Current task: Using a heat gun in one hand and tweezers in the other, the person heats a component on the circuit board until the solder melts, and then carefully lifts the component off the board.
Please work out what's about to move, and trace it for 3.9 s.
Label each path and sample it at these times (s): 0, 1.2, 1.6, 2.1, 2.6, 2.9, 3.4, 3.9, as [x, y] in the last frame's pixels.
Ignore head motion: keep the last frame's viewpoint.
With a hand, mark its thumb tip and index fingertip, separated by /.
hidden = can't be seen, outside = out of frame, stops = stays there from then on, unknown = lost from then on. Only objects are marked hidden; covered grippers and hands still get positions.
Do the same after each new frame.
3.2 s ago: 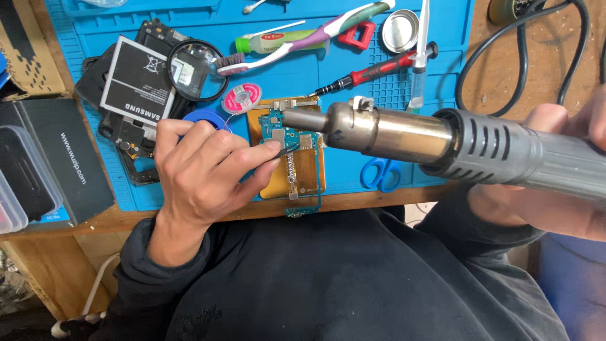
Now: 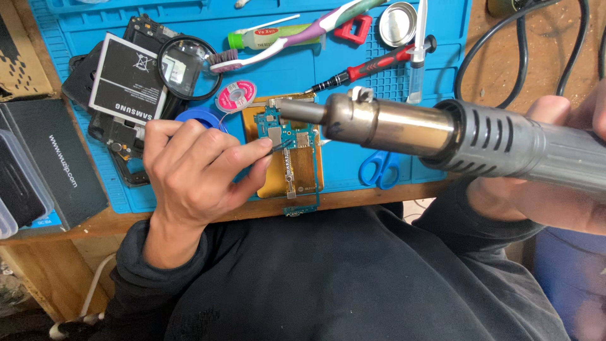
dark gray heat gun with metal nozzle: [497, 141] [528, 85] [524, 92] [511, 102] [515, 103] [514, 102] [508, 105] [498, 106]
black curved tweezers: [274, 150] [257, 144] [271, 140] [275, 140] [275, 142] [275, 142] [275, 159] [278, 160]
left hand: [267, 153]/[267, 148] [251, 140]/[254, 141] [265, 136]/[264, 141] [269, 136]/[266, 143] [264, 135]/[267, 146] [264, 136]/[266, 145] [257, 145]/[267, 160] [264, 150]/[261, 166]
right hand: [556, 155]/outside outside/[572, 122] outside/[571, 128] outside/[575, 93] outside/[589, 86] outside/[584, 81] [576, 141]/[558, 107] outside/[573, 119]

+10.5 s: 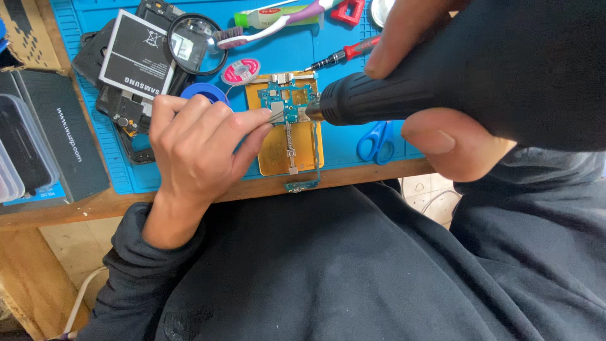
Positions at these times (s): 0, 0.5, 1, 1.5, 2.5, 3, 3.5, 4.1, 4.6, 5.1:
dark gray heat gun with metal nozzle: hidden hidden [480, 76] [465, 61] [447, 51] [451, 50] [447, 59] [447, 65] [458, 68] [456, 65]
black curved tweezers: [274, 121] [274, 123] [242, 127] [238, 167] [239, 171] stops
left hand: [274, 122]/[264, 121] [274, 124]/[264, 122] [255, 121]/[239, 129] [258, 150]/[232, 172] [269, 163]/[234, 171] [269, 161]/[236, 169] [262, 168]/[230, 172] [265, 169]/[234, 170] [267, 168]/[233, 171] [268, 165]/[234, 171]

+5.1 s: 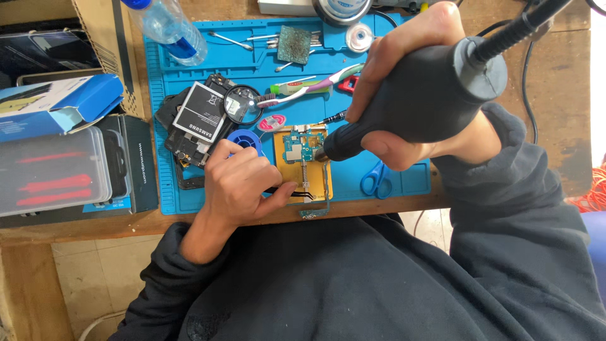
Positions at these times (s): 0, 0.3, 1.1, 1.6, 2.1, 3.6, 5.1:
right hand: [361, 149]/[369, 83] [358, 151]/[381, 69] [360, 151]/[378, 73] [357, 149]/[380, 70] [358, 148]/[381, 68] [362, 150]/[381, 70] [355, 155]/[373, 81]

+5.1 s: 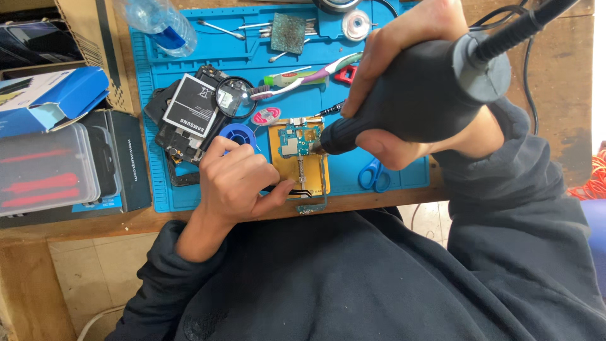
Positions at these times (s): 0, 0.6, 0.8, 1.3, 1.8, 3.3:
dark gray heat gun with metal nozzle: [412, 97] [410, 96] [412, 91] [419, 85] [419, 93] [419, 86]
right hand: [353, 150]/[371, 71] [355, 150]/[370, 68] [354, 138]/[381, 56] [359, 133]/[391, 50] [363, 146]/[379, 64] [359, 134]/[388, 51]

